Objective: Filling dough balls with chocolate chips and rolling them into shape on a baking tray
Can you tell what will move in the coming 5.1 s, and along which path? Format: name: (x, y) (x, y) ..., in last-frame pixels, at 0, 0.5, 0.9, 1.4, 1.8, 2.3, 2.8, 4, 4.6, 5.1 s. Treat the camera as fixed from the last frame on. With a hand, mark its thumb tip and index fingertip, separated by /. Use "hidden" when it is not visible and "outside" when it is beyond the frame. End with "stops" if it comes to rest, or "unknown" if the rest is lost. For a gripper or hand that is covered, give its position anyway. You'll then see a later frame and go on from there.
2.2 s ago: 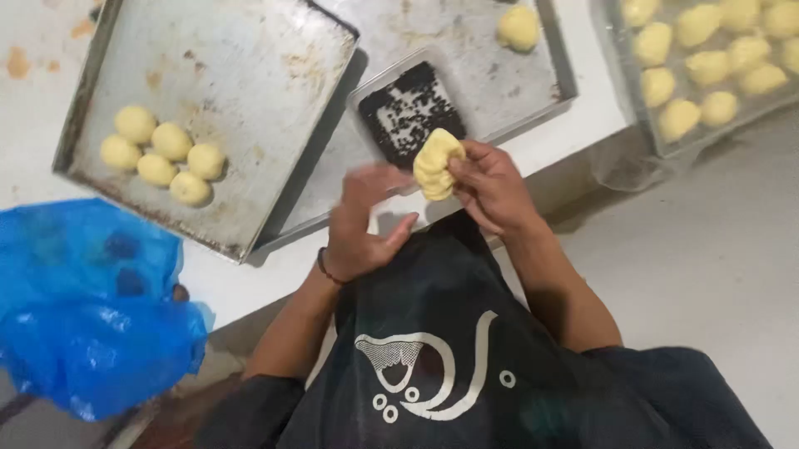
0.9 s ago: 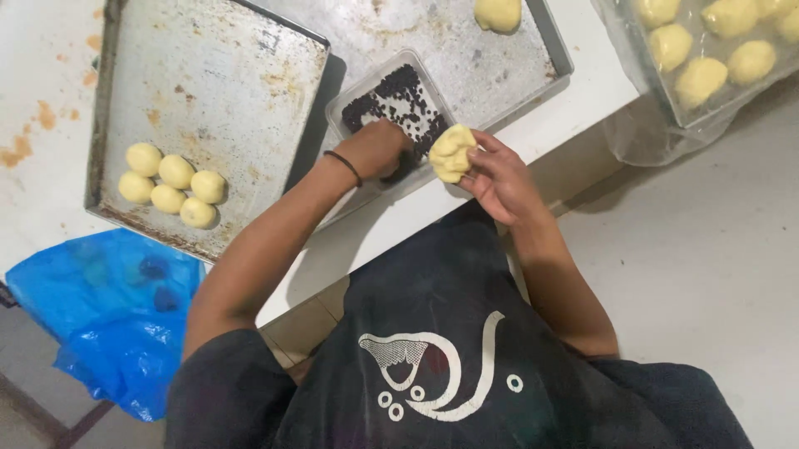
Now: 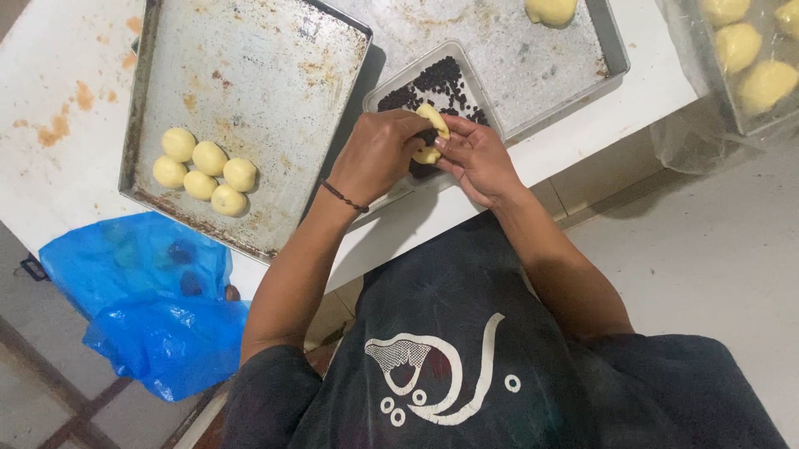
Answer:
yellow dough ball: (429, 133) (439, 130) (444, 128) (438, 123) (436, 118) (435, 125) (427, 136) (395, 232) (350, 211) (332, 218)
left hand: (425, 137)/(434, 126) (404, 122)/(420, 116) (410, 115)/(415, 98) (429, 123)/(420, 108) (425, 115)/(421, 103) (424, 141)/(425, 133) (426, 150)/(417, 141) (382, 237)/(387, 228) (343, 223)/(349, 220) (315, 227)/(325, 227)
right hand: (434, 143)/(432, 121) (451, 141)/(447, 115) (457, 132)/(450, 108) (438, 122)/(443, 102) (433, 118)/(440, 97) (442, 153)/(431, 108) (433, 134)/(427, 97) (422, 207)/(407, 110) (374, 150)/(317, 163) (343, 151)/(287, 188)

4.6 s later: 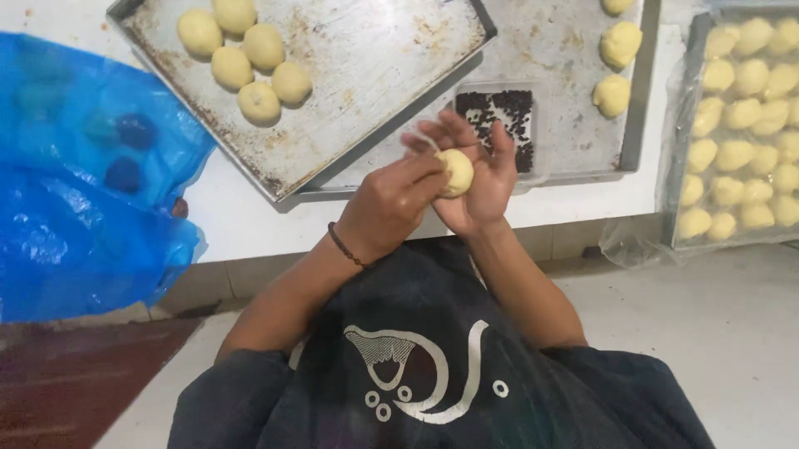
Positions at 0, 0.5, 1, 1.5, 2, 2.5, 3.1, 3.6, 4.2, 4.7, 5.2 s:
yellow dough ball: (453, 172) (433, 173) (422, 145) (405, 21) outside outside outside outside outside stops
yellow dough ball: (612, 95) (612, 95) (612, 95) (612, 95) (612, 95) (612, 95) (612, 95) (612, 95) (612, 95) (614, 95) (526, 166)
left hand: (445, 180)/(452, 179) (421, 171)/(429, 175) (410, 141)/(406, 142) (264, 65)/(259, 63) (194, 106)/(169, 101) (215, 113)/(196, 112) (217, 115)/(197, 113) (217, 113)/(198, 112) (216, 116)/(201, 112) (205, 166)/(197, 158) (530, 183)/(511, 138)
right hand: (502, 129)/(446, 113) (459, 115)/(384, 121) (455, 71)/(375, 81) (381, 21)/outside outside outside outside outside outside (624, 102)/(636, 84) (505, 191)/(527, 153)

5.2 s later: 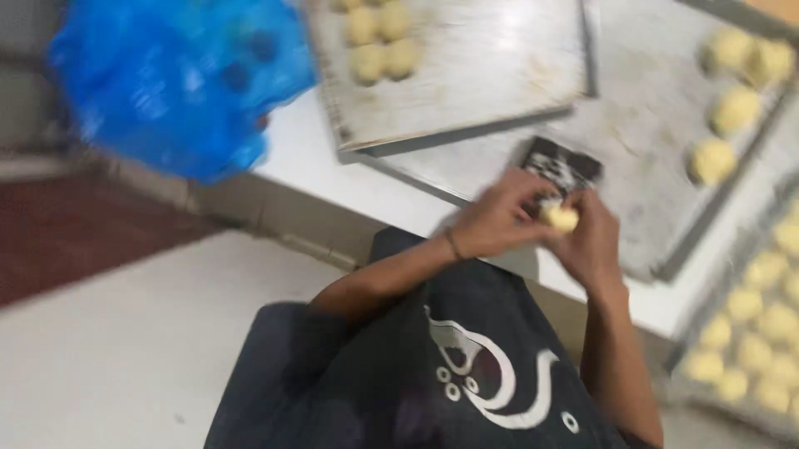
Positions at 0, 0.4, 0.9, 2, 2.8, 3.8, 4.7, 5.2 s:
yellow dough ball: (561, 218) (522, 195) (471, 191) (416, 185) (477, 232) (566, 240) (553, 195) (576, 202)
left hand: (555, 231)/(558, 185) (520, 192)/(519, 174) (455, 196)/(459, 160) (409, 205)/(424, 142) (477, 233)/(481, 216) (511, 196)/(508, 204) (558, 186)/(567, 187) (504, 193)/(506, 199)
right hand: (532, 234)/(568, 210) (532, 197)/(533, 185) (496, 190)/(495, 163) (443, 189)/(446, 181) (484, 238)/(490, 220) (587, 244)/(578, 227) (566, 202)/(563, 183) (588, 211)/(586, 189)

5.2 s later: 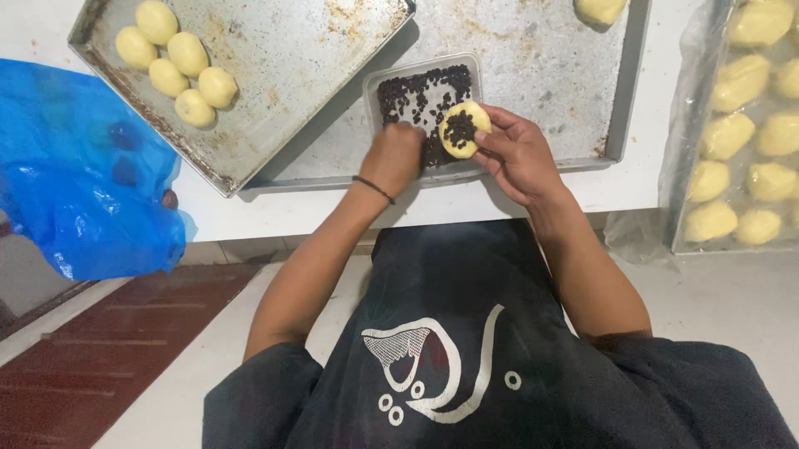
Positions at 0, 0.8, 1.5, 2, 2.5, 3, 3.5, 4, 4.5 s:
yellow dough ball: (463, 130) (452, 136) (436, 131) (425, 134) (383, 166) (332, 186) (289, 241) (232, 231) (248, 224)
left hand: (411, 146)/(416, 152) (399, 133)/(405, 125) (425, 128)/(419, 115) (416, 147)/(408, 129) (380, 166)/(371, 145) (318, 192)/(314, 178) (292, 244)/(281, 226) (233, 237)/(224, 221) (226, 232)/(230, 236)
right hand: (476, 136)/(471, 109) (464, 142)/(454, 116) (438, 125)/(439, 107) (428, 168)/(418, 111) (392, 154)/(380, 131) (355, 189)/(355, 123) (285, 247)/(255, 142) (247, 255)/(213, 183) (288, 181)/(239, 145)

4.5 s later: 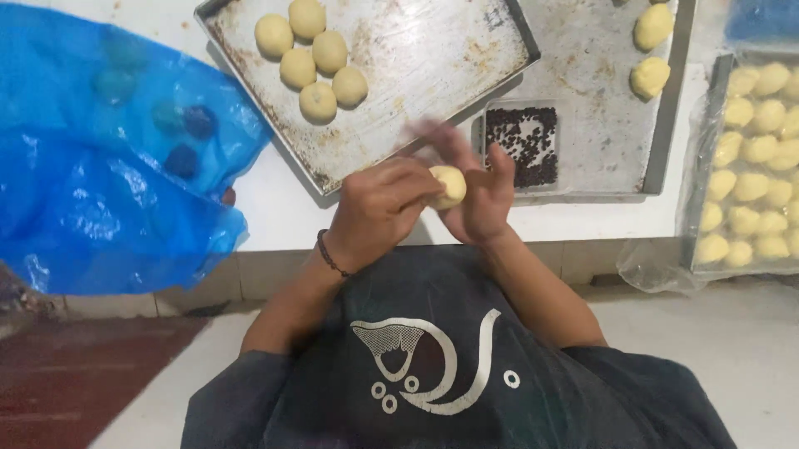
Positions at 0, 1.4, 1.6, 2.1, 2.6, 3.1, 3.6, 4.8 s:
yellow dough ball: (446, 187) outside outside outside outside stops
yellow dough ball: (649, 76) (649, 76) (649, 76) (649, 76) (649, 76) (647, 69) (594, 146) (610, 182)
left hand: (442, 187)/(448, 190) (311, 165)/(270, 155) (311, 158)/(289, 157) (306, 156)/(292, 156) (306, 158)/(295, 156) (288, 166)/(285, 160) (551, 176)/(525, 142) (620, 202)/(603, 144)
right hand: (502, 147)/(432, 118) (413, 20)/outside (412, 12)/outside (406, 10)/outside outside (630, 74)/(677, 47) (573, 162)/(599, 120) (620, 169)/(580, 154)

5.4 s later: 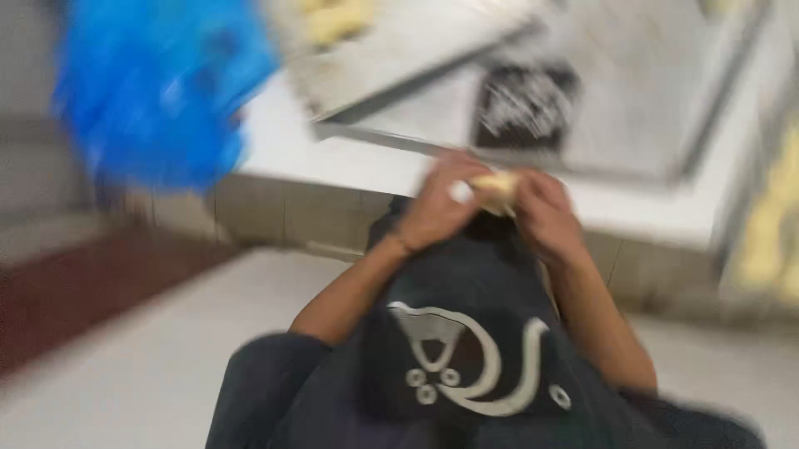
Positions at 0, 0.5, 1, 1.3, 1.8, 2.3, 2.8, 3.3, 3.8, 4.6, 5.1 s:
yellow dough ball: (494, 190) (446, 216) (413, 229) (457, 232) (596, 172) (599, 130) (546, 69) (523, 54) (551, 42) (524, 37) (538, 35)
left hand: (489, 192)/(492, 175) (426, 227)/(439, 225) (392, 219)/(398, 204) (458, 232)/(459, 220) (493, 60)/(564, 76) (499, 101)/(489, 99) (548, 59)/(563, 43) (516, 53)/(527, 47) (489, 79)/(492, 77) (514, 34)/(521, 42) (497, 47)/(506, 25)
right hand: (507, 193)/(509, 176) (451, 210)/(441, 207) (421, 247)/(421, 230) (473, 235)/(463, 227) (611, 179)/(600, 165) (619, 128)/(604, 115) (562, 68)/(551, 58) (530, 63)/(528, 46) (567, 50)/(562, 36) (535, 40)/(529, 26) (556, 39)/(545, 29)

